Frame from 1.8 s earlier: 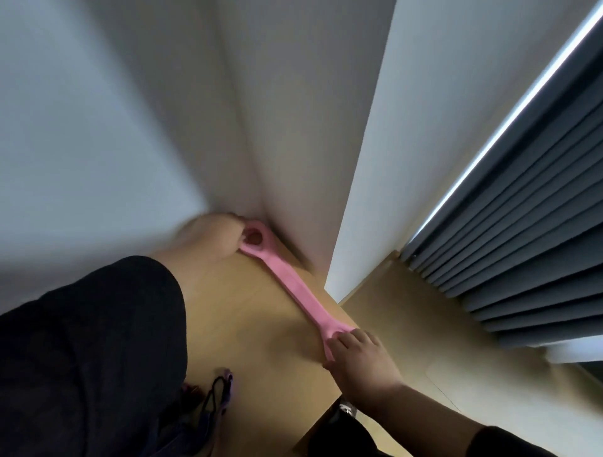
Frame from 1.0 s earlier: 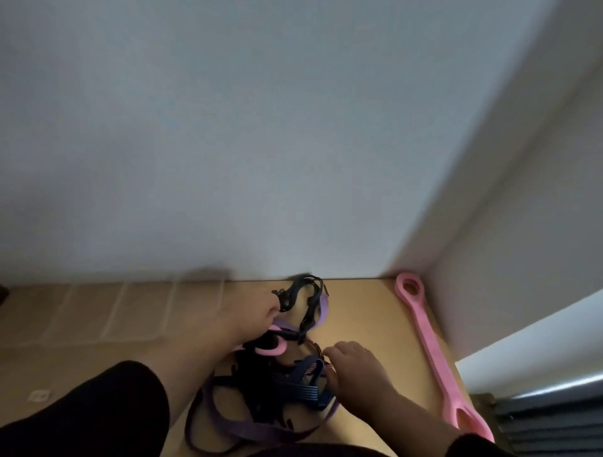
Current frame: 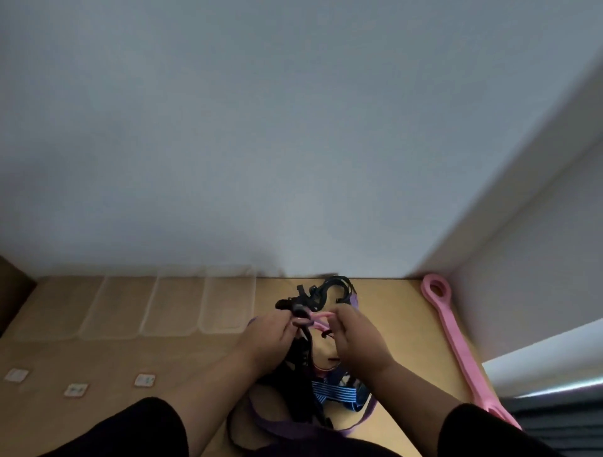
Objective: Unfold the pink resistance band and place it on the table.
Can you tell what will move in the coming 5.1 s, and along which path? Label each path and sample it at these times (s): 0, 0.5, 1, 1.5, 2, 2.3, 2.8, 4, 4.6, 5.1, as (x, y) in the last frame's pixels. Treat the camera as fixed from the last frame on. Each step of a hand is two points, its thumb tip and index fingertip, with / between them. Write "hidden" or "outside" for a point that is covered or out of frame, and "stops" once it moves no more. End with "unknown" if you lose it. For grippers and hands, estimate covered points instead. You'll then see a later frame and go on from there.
pink resistance band with loop handles: (318, 320) (336, 279) (366, 306) (346, 330) (332, 336) (330, 342) (349, 301) (487, 341) (477, 347) (468, 347)
bundle of black elastic cords: (318, 296) (342, 299) (360, 317) (359, 328) (343, 332) (348, 320) (337, 315) (323, 290) stops
left hand: (297, 318)/(294, 330) (315, 293)/(312, 301) (373, 312)/(375, 280) (364, 333)/(358, 338) (339, 330)/(350, 336) (343, 345)/(352, 352) (383, 283)/(399, 278) (493, 266)/(496, 262) (460, 289)/(455, 282) (451, 295)/(447, 287)
right hand: (328, 315)/(324, 318) (389, 266)/(380, 261) (401, 294)/(389, 298) (387, 312)/(378, 309) (364, 347)/(351, 338) (372, 336)/(366, 334) (350, 361)/(353, 331) (515, 439)/(516, 434) (531, 432)/(531, 432) (521, 428)/(525, 428)

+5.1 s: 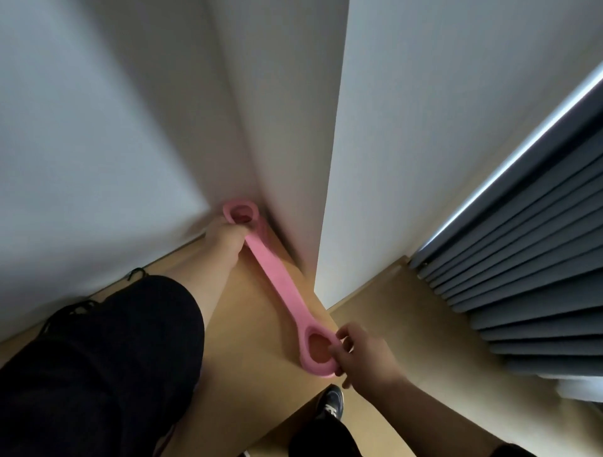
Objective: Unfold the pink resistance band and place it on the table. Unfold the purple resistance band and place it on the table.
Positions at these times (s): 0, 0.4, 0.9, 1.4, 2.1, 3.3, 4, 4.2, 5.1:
pink resistance band with loop handles: (279, 281) (279, 283) (279, 283) (267, 280) stops
bundle of black elastic cords: (72, 313) (72, 313) (72, 313) (72, 313) (84, 351) (9, 378) outside outside (106, 364)
left hand: (257, 226)/(249, 219) (254, 234)/(250, 218) (258, 233)/(230, 219) (215, 250)/(193, 242) (37, 430)/(35, 411) outside outside outside (33, 404)/(39, 391)
right hand: (331, 346)/(335, 344) (331, 346)/(334, 341) (331, 339)/(334, 332) (294, 324)/(295, 304) (143, 392)/(148, 367) (32, 415)/(43, 407) outside outside (128, 366)/(129, 348)

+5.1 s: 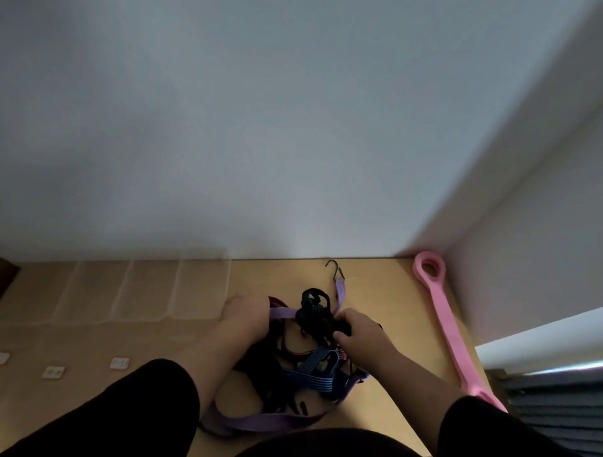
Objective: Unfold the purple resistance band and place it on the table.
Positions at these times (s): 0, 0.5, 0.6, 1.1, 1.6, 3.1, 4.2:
purple elastic band with hooks: (254, 422) (245, 384) (253, 368) (273, 326) (298, 304) (326, 337) (314, 409)
bundle of black elastic cords: (318, 318) (317, 318) (310, 318) (272, 320) (270, 314) stops
left hand: (262, 317)/(259, 310) (270, 276)/(267, 289) (268, 261)/(268, 276) (250, 232)/(255, 246) (267, 262)/(266, 276) (466, 318)/(478, 318) (360, 370)/(371, 371)
right hand: (336, 330)/(334, 316) (325, 340)/(338, 304) (316, 340)/(329, 304) (270, 337)/(282, 306) (301, 227)/(276, 218) (461, 416)/(459, 386) (377, 392)/(372, 371)

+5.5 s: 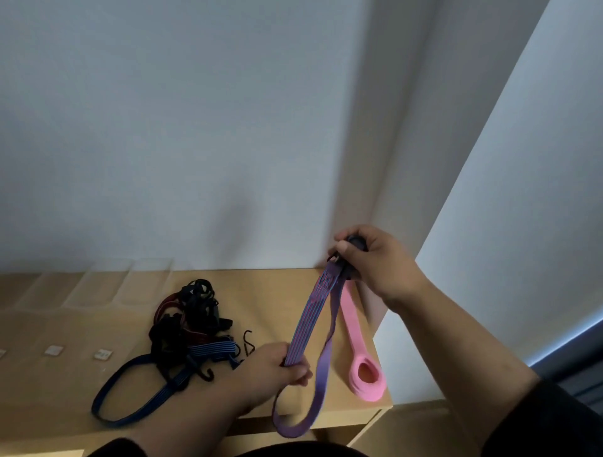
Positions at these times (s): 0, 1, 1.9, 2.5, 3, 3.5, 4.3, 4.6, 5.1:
purple elastic band with hooks: (307, 339) (293, 308) (308, 271) (289, 312) (297, 310) (289, 299) (298, 300) stops
left hand: (301, 369)/(305, 366) (299, 284)/(303, 292) (337, 277)/(327, 253) (313, 283)/(319, 278) (296, 255)/(305, 253) (289, 260)/(296, 259) (300, 275)/(298, 273) (296, 272)/(291, 272) (294, 266)/(285, 271)
right hand: (340, 243)/(336, 242) (382, 260)/(380, 257) (342, 205)/(337, 203) (348, 296)/(339, 289) (313, 283)/(276, 301) (277, 329)/(283, 314) (295, 325)/(298, 326) (296, 323)/(300, 327) (295, 323)/(305, 323)

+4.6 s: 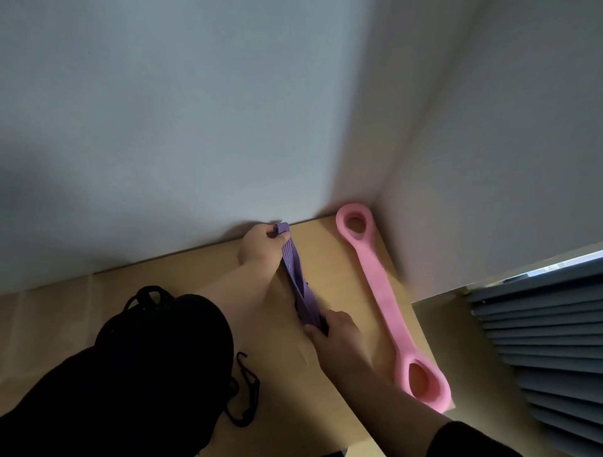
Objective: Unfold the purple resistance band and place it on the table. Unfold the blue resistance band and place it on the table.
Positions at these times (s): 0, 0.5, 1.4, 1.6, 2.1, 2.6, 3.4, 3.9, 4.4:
purple elastic band with hooks: (298, 277) (298, 276) (287, 304) stops
blue striped elastic band with hooks: (245, 400) (245, 400) (245, 400) (245, 400) (203, 403) (211, 396) outside (80, 363) (164, 374)
left hand: (288, 232)/(280, 231) (283, 224)/(272, 230) (216, 326)/(213, 322) (169, 387)/(170, 381) (172, 443)/(165, 399) (181, 419)/(186, 383) (120, 421)/(114, 363) outside outside
right hand: (307, 322)/(313, 323) (306, 324)/(318, 314) (306, 385)/(323, 343) (272, 417)/(286, 366) (221, 439)/(222, 392) (192, 427)/(192, 421) outside outside outside

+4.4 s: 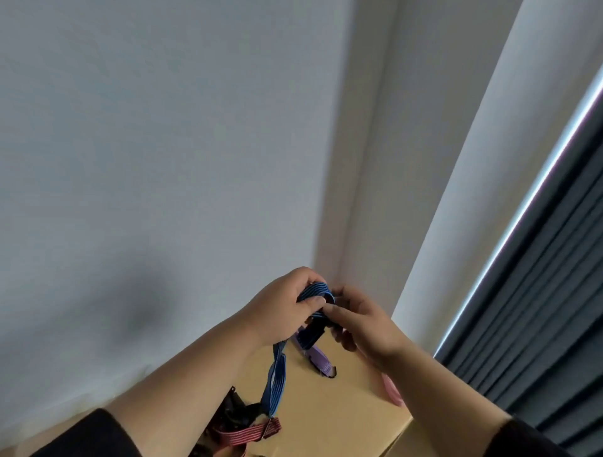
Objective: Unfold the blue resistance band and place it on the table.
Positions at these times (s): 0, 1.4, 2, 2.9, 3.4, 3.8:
blue striped elastic band with hooks: (311, 303) (303, 332) (304, 318) (324, 336) (313, 330) (306, 337)
left hand: (322, 296)/(327, 286) (316, 351)/(321, 325) (330, 303)/(326, 301) (311, 284)/(297, 299) (299, 294)/(298, 296) (291, 305)/(291, 305)
right hand: (324, 310)/(319, 305) (320, 357)/(327, 358) (326, 362)/(319, 325) (329, 373)/(331, 363) (327, 351)/(323, 332) (319, 357)/(317, 339)

